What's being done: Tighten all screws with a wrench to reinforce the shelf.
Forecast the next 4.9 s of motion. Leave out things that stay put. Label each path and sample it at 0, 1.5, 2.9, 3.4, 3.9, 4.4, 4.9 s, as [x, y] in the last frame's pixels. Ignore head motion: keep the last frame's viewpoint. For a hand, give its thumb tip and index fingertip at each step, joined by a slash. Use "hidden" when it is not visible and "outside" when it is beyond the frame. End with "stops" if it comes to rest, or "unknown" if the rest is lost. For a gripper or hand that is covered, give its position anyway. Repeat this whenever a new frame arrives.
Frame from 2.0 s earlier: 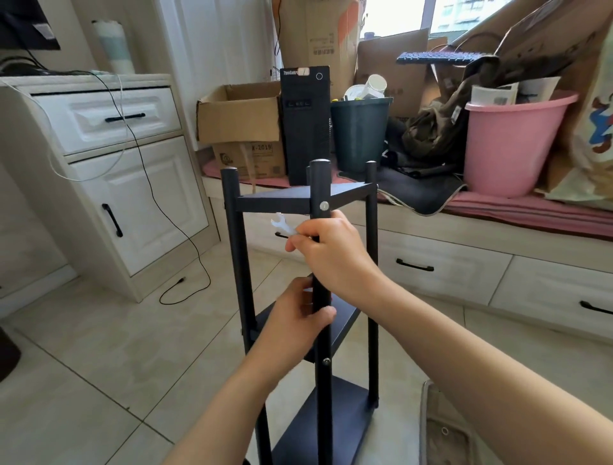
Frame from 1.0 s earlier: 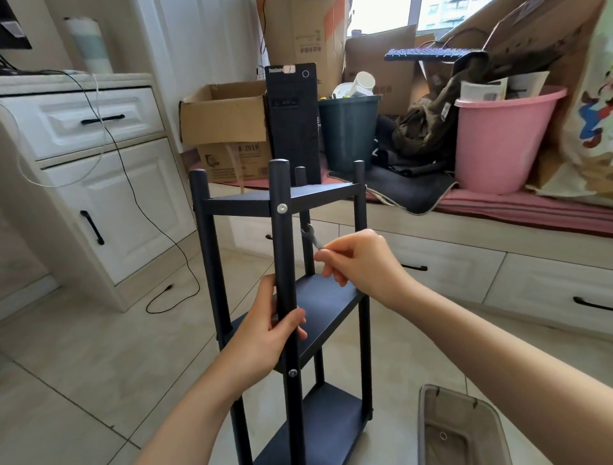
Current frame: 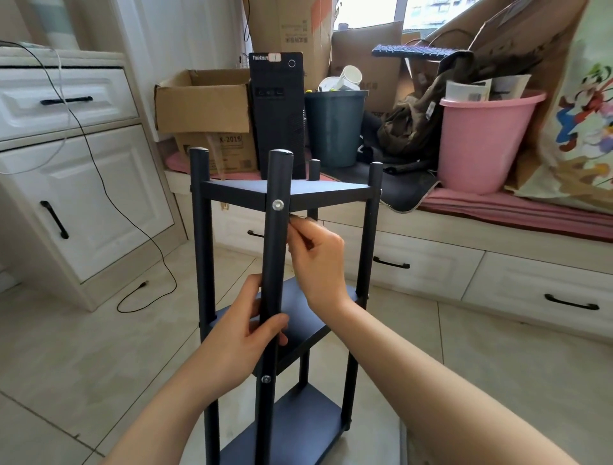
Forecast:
small silver wrench: [291, 218] [294, 222] hidden [266, 219] [272, 217] [261, 216] [285, 229]
left hand: [286, 312]/[286, 288] [278, 311]/[278, 290] [259, 298]/[261, 263] [253, 297]/[253, 261] [248, 299]/[246, 264] [247, 300]/[247, 263] [243, 302]/[246, 266]
right hand: [288, 224]/[279, 229] [293, 230]/[285, 236] [263, 215]/[258, 219] [265, 228]/[257, 237] [277, 225]/[268, 227] [264, 222]/[258, 231] [252, 214]/[250, 229]

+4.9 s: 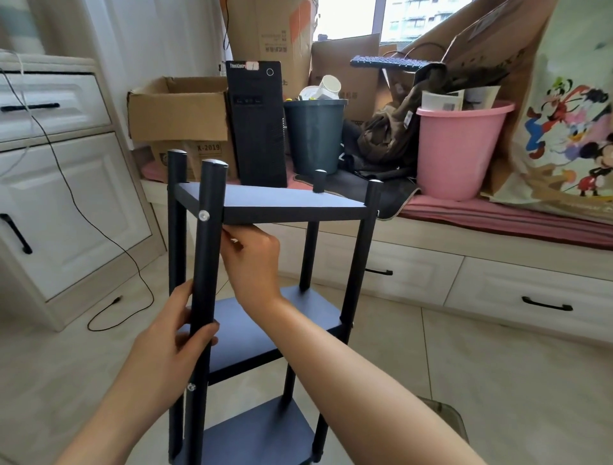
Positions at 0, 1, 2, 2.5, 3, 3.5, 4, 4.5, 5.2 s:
black three-tier shelf rack: [257, 328] [266, 331] [284, 333] [292, 342] [297, 339] [290, 342] [277, 345] [284, 345] [272, 340]
small silver wrench: [258, 242] [307, 267] [350, 265] [372, 264] [355, 268] [323, 273] [268, 260] [286, 250] [271, 246]
left hand: [215, 321]/[215, 283] [215, 321]/[212, 285] [206, 317]/[203, 280] [198, 314]/[197, 280] [201, 307]/[193, 273] [219, 310]/[183, 267] [317, 343]/[312, 329] [298, 334]/[292, 317] [263, 333]/[257, 307]
right hand: [224, 226]/[222, 242] [315, 278]/[312, 290] [382, 272]/[376, 291] [380, 274]/[376, 295] [362, 276]/[358, 301] [332, 282]/[326, 304] [274, 270]/[265, 294] [290, 261]/[279, 285] [282, 248]/[269, 259]

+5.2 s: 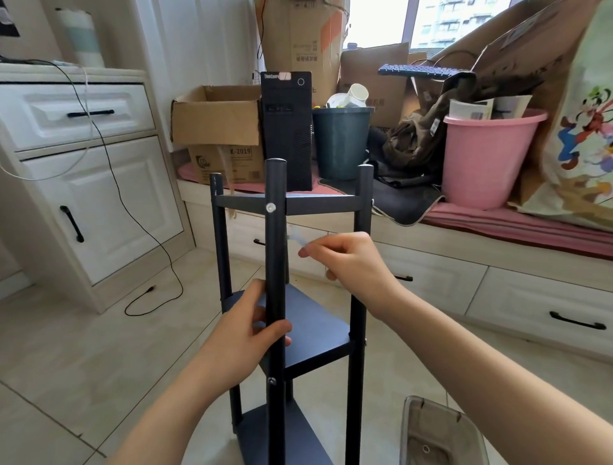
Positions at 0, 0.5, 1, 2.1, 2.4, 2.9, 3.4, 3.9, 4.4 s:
black three-tier shelf rack: [297, 326] [289, 326] [290, 323] [278, 329] [277, 324] [278, 320] [278, 321] [281, 321] [283, 328]
small silver wrench: [300, 243] [286, 221] [283, 221] [267, 218] [263, 217] [272, 222] [265, 217] [270, 219] [273, 221]
left hand: [288, 320]/[285, 296] [281, 318]/[278, 296] [278, 318]/[273, 297] [269, 316]/[270, 292] [266, 313]/[263, 288] [266, 313]/[259, 292] [264, 314]/[257, 294] [273, 318]/[270, 297] [273, 320]/[276, 294]
right hand: [309, 244]/[297, 253] [291, 227]/[284, 232] [285, 228]/[282, 231] [255, 221]/[247, 222] [264, 225]/[259, 226] [284, 231]/[273, 233] [269, 222]/[261, 224] [268, 225]/[262, 232] [264, 220]/[256, 228]

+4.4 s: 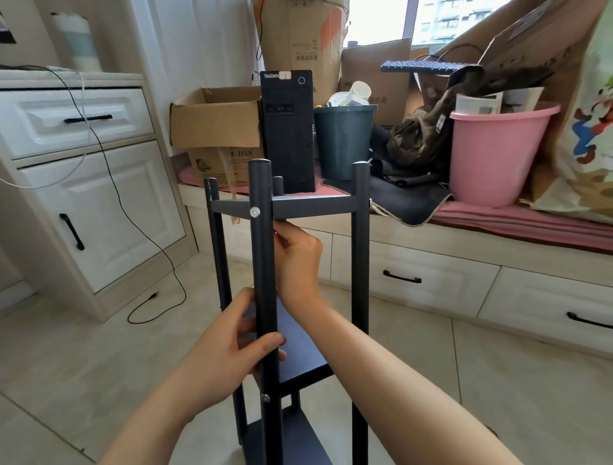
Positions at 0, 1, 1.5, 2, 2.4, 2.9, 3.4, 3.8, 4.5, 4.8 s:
black three-tier shelf rack: [289, 343] [293, 338] [295, 338] [298, 340] [292, 344] [293, 337] [287, 342] [295, 344] [311, 345] [311, 352]
small silver wrench: [276, 227] [284, 230] [280, 225] [283, 232] [285, 238] [287, 245] [367, 250] [375, 251] [364, 257] [326, 261]
left hand: [278, 334]/[281, 306] [276, 332]/[270, 313] [276, 332]/[272, 310] [276, 334]/[274, 309] [274, 333]/[276, 305] [269, 330]/[269, 303] [262, 329]/[264, 302] [269, 327]/[272, 297] [259, 313]/[261, 285] [245, 306]/[233, 255]
right hand: [266, 226]/[258, 234] [289, 237]/[280, 252] [281, 230]/[276, 226] [277, 224]/[274, 237] [271, 225]/[262, 233] [281, 255]/[284, 276] [357, 261]/[347, 267] [365, 265]/[356, 271] [356, 275]/[348, 281] [319, 280]/[313, 279]

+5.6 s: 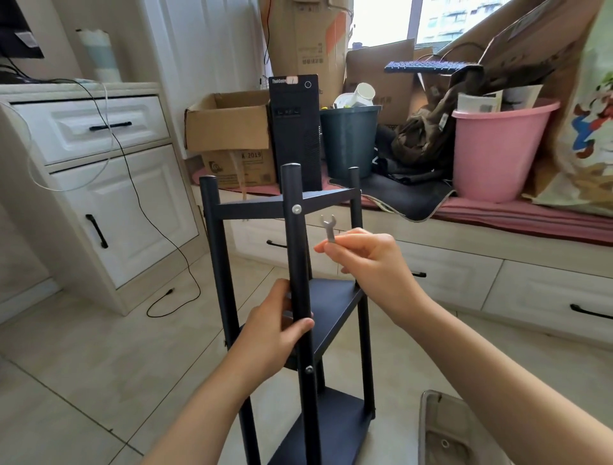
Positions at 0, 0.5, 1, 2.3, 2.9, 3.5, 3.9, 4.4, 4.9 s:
black three-tier shelf rack: [314, 312] [319, 315] [319, 314] [316, 317] [310, 310] [310, 312] [309, 313] [306, 312] [300, 310]
small silver wrench: [330, 233] [330, 239] [325, 225] hidden [313, 231] [308, 223] [304, 223] [306, 232] [308, 240]
left hand: [311, 317]/[305, 297] [314, 325]/[314, 301] [314, 327]/[312, 302] [300, 326]/[306, 298] [292, 320]/[297, 295] [291, 320]/[296, 292] [291, 321]/[294, 293] [292, 317]/[295, 289] [291, 310]/[294, 284]
right hand: [326, 246]/[316, 245] [331, 247]/[320, 256] [324, 231]/[314, 239] [299, 230]/[289, 230] [316, 241]/[308, 243] [311, 230]/[304, 236] [303, 227]/[299, 235] [293, 225]/[289, 223] [306, 253]/[300, 260]

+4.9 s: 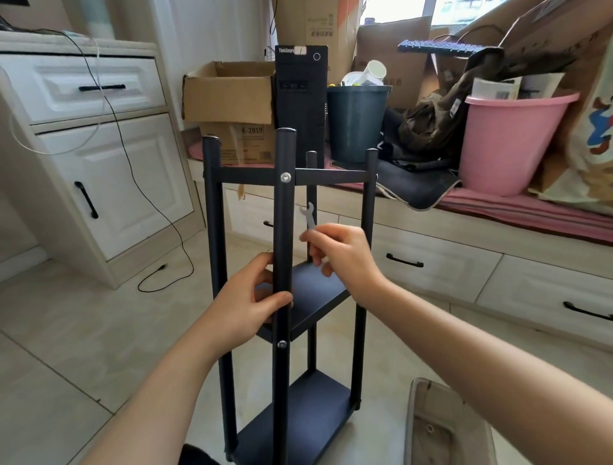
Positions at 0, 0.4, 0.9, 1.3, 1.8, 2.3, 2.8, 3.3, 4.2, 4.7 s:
black three-tier shelf rack: [299, 292] [303, 300] [299, 299] [299, 285] [304, 276] [291, 274] [289, 274] [286, 275] [292, 275] [292, 276]
small silver wrench: [310, 221] [315, 228] [304, 207] [321, 191] [338, 198] [329, 268] [291, 311] [278, 302] [282, 309] [283, 313]
left hand: [289, 292]/[293, 265] [306, 293]/[307, 262] [286, 315]/[290, 304] [263, 340]/[255, 319] [279, 332]/[273, 323] [269, 314]/[273, 311] [274, 319]/[264, 297] [272, 320]/[258, 297] [272, 322]/[262, 300] [272, 323]/[261, 303]
right hand: [307, 234]/[301, 241] [315, 242]/[303, 252] [301, 221]/[292, 224] [319, 204]/[309, 211] [341, 207]/[335, 211] [329, 281]/[326, 282] [291, 317]/[285, 324] [280, 309]/[272, 312] [262, 307]/[258, 321] [283, 323]/[281, 336]

